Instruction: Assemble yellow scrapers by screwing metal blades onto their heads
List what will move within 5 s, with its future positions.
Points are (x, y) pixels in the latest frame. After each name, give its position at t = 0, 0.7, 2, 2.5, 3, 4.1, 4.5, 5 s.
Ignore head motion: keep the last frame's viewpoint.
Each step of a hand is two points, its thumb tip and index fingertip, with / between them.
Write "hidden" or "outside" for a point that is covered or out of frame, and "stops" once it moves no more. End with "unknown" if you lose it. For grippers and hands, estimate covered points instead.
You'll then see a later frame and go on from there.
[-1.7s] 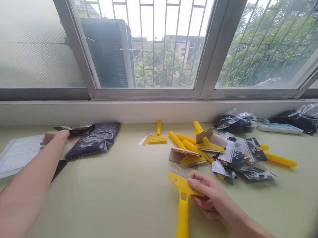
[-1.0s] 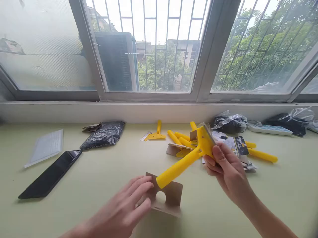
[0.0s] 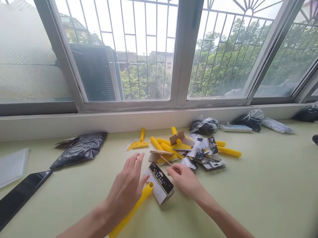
yellow scraper with blade: (141, 200) (152, 168) hidden hidden hidden hidden hidden hidden
folded cardboard sleeve: (159, 182) (168, 174) hidden hidden hidden hidden hidden hidden
yellow scraper body: (142, 139) (142, 139) (142, 139) (142, 139) (145, 149) (148, 153) (153, 157) (160, 195)
small screwdriver: (169, 164) hidden (170, 159) (153, 161) (159, 151) (153, 164) (154, 169) (161, 186)
left hand: (148, 174)/(148, 162) (148, 172)/(157, 168) unknown
right hand: (166, 167)/(173, 177) (168, 161)/(178, 170) (173, 163)/(174, 172) (155, 164)/(153, 170) (157, 152)/(158, 157) (149, 166)/(151, 166) (151, 170)/(151, 172) (159, 175)/(153, 169)

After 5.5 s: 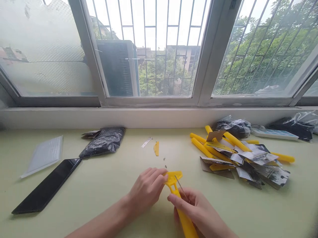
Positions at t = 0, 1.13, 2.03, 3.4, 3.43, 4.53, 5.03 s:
yellow scraper body: (181, 208) (188, 207) (203, 204) (208, 209) (208, 209) (199, 213) (199, 213)
metal blade: (147, 142) (142, 143) (180, 160) (177, 173) (177, 173) (163, 197) (163, 197)
yellow clamp plate: (157, 148) (157, 148) (157, 148) (157, 148) (157, 148) (157, 147) (183, 161)
small screwdriver: (181, 187) (187, 176) (191, 178) (192, 183) (192, 183) (192, 178) (203, 165)
left hand: (162, 180)/(167, 183) (140, 144)/(137, 143) (172, 168)/(169, 168) (192, 175)/(180, 181) (192, 175)/(181, 182) (157, 151)/(152, 152) (174, 159)/(168, 159)
right hand: (171, 192)/(178, 206) (174, 186)/(179, 193) (185, 181)/(196, 195) (187, 186)/(193, 200) (186, 186)/(191, 199) (188, 180)/(190, 187) (195, 169)/(193, 171)

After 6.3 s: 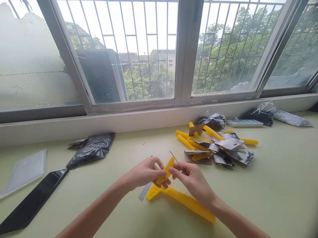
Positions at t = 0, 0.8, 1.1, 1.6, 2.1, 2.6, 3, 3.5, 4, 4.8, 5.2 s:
yellow scraper body: (181, 198) (168, 191) (166, 191) (166, 192) (166, 192) (166, 194) (170, 191) (179, 188) (174, 191) (174, 187) (183, 188)
metal blade: (145, 191) (143, 191) (143, 192) (144, 191) (147, 187) (144, 192) (145, 194) (149, 191) (155, 184) (156, 184) (155, 187)
yellow clamp plate: (166, 171) (154, 185) (154, 185) (155, 187) (153, 189) (153, 188) (158, 184) (164, 180) (160, 184) (161, 184) (162, 185)
small screwdriver: (178, 163) (160, 193) (159, 192) (159, 192) (157, 190) (159, 202) (167, 195) (176, 188) (170, 193) (169, 188) (166, 185)
left hand: (171, 172)/(164, 171) (154, 187)/(150, 184) (154, 188)/(151, 188) (149, 188)/(148, 190) (149, 183)/(147, 185) (148, 186)/(147, 183) (152, 187)/(150, 186) (152, 194)/(152, 188) (161, 181)/(159, 180) (161, 182)/(159, 183) (162, 182)/(157, 184)
right hand: (169, 168)/(170, 177) (165, 195)/(152, 177) (165, 196)/(153, 179) (166, 197)/(153, 184) (167, 195)/(156, 187) (172, 198)/(155, 186) (175, 189)/(162, 182) (181, 183)/(166, 179) (177, 185)/(166, 182) (177, 181)/(164, 176) (173, 180)/(163, 173)

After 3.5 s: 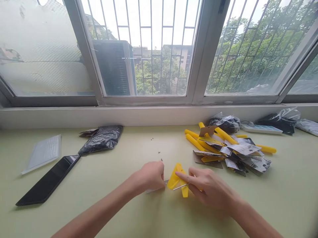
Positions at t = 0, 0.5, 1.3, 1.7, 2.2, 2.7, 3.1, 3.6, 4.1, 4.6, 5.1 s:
yellow scraper body: (187, 187) (182, 189) (183, 185) (191, 187) (194, 187) (194, 188) (196, 188) (199, 186) (198, 186) (190, 176) (184, 170)
metal blade: (159, 186) (165, 179) (167, 180) (166, 183) (168, 185) (169, 189) (172, 189) (178, 192) (176, 191) (170, 187) (164, 174)
yellow clamp plate: (174, 177) (170, 181) (172, 180) (173, 181) (174, 182) (175, 184) (177, 182) (181, 178) (180, 182) (175, 183) (168, 180)
small screwdriver: (184, 186) (178, 190) (177, 186) (174, 182) (179, 179) (179, 179) (180, 178) (184, 181) (184, 179) (181, 200) (174, 194)
left hand: (159, 189)/(160, 183) (169, 177)/(167, 176) (170, 179)/(167, 179) (171, 179)/(165, 180) (177, 179)/(166, 187) (176, 183)/(167, 187) (176, 183)/(169, 184) (181, 185)/(180, 183) (179, 182)/(179, 183) (177, 175)/(171, 176) (175, 171)/(168, 172)
right hand: (189, 182)/(175, 176) (186, 184)/(174, 179) (186, 180)/(173, 173) (182, 178)/(171, 170) (182, 177)/(172, 168) (182, 178)/(172, 169) (185, 176)/(174, 166) (190, 175)/(178, 163) (189, 175)/(177, 162) (185, 180)/(171, 172) (174, 198)/(166, 174)

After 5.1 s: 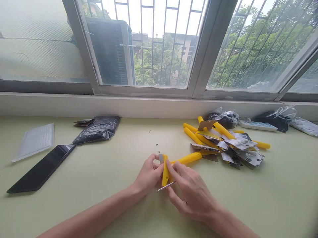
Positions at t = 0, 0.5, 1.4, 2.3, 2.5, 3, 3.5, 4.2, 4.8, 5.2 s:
yellow scraper body: (182, 162) (183, 164) (187, 169) (190, 175) (193, 174) (197, 180) (197, 187) (195, 189) (193, 185) (186, 191)
metal blade: (162, 165) (162, 166) (165, 172) (168, 178) (171, 176) (181, 186) (189, 205) (190, 208) (171, 176) (160, 179)
yellow clamp plate: (165, 171) (168, 170) (171, 174) (173, 178) (175, 177) (184, 185) (188, 199) (188, 202) (174, 184) (165, 180)
small screwdriver: (170, 184) (173, 182) (183, 173) (184, 175) (190, 179) (208, 195) (214, 206) (213, 207) (202, 187) (183, 152)
left hand: (173, 163)/(165, 163) (172, 164)/(166, 164) (173, 168)/(168, 164) (176, 170)/(174, 168) (174, 170)/(176, 174) (181, 189)/(178, 192) (188, 217)/(185, 201) (180, 219)/(179, 207) (180, 180)/(180, 181) (165, 186)/(171, 179)
right hand: (170, 188)/(163, 165) (165, 184)/(163, 161) (176, 167)/(177, 170) (175, 176)/(182, 178) (177, 177)/(181, 179) (184, 189)/(184, 189) (187, 200)/(181, 195) (188, 202)/(181, 199) (179, 184)/(182, 180) (185, 154)/(182, 150)

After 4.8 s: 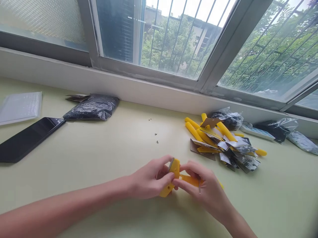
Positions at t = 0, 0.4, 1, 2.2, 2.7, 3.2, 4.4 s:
yellow scraper body: (191, 181) (185, 187) (152, 180) (153, 181) (154, 184) (156, 184) (153, 180)
metal blade: (169, 169) (157, 170) (125, 200) (137, 214) (134, 217) (136, 217) (132, 202)
yellow clamp plate: (171, 178) (162, 173) (133, 196) (140, 203) (139, 208) (141, 206) (137, 193)
small screwdriver: (200, 184) (184, 146) (162, 119) (195, 161) (187, 174) (179, 189) (170, 153)
small screw: (149, 120) (149, 120) (149, 120) (166, 162) (157, 178) (147, 199) hidden
left hand: (180, 175)/(178, 175) (162, 178)/(168, 172) (136, 204)/(139, 205) (136, 198)/(136, 194) (136, 199)/(135, 198) (136, 198)/(137, 204) (129, 192)/(139, 191)
right hand: (176, 178)/(178, 174) (187, 148)/(183, 144) (161, 115)/(162, 119) (201, 158)/(199, 155) unknown

